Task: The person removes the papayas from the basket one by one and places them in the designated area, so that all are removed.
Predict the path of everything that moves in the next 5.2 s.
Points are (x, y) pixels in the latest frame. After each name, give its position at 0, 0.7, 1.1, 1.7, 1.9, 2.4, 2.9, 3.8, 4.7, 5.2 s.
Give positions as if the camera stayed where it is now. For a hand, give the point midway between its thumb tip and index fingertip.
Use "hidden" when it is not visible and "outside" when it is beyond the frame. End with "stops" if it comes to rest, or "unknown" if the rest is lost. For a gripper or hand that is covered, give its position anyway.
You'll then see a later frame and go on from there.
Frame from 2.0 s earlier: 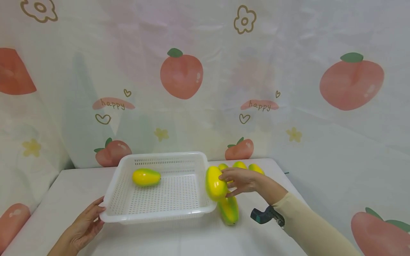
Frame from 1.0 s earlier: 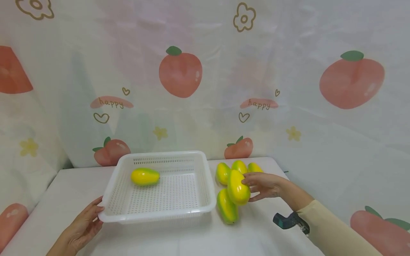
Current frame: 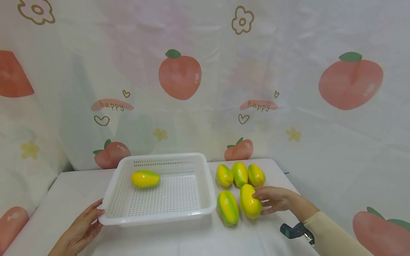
right hand: (260, 194) (259, 197) (260, 195) (251, 172) (235, 163) (191, 152) (163, 157) (154, 168) (152, 173) (152, 175)

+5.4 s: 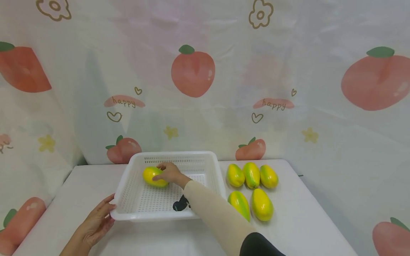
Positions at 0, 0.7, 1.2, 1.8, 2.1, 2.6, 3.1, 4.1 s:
yellow-green papaya: (156, 177) (159, 178) (163, 180) (167, 182) (167, 182) (169, 183) (175, 186) (191, 191)
right hand: (163, 173) (168, 173) (172, 175) (175, 177) (176, 177) (178, 178) (185, 180) (202, 184)

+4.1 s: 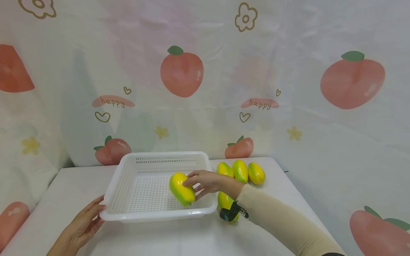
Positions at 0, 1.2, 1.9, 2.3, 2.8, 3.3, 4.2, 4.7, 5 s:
yellow-green papaya: (182, 188) (205, 182) (229, 181) (240, 185) (253, 186) (263, 188) (268, 195) (268, 198) (268, 200)
right hand: (192, 181) (215, 175) (239, 174) (251, 176) (264, 178) (274, 182) (279, 188) (280, 192) (279, 193)

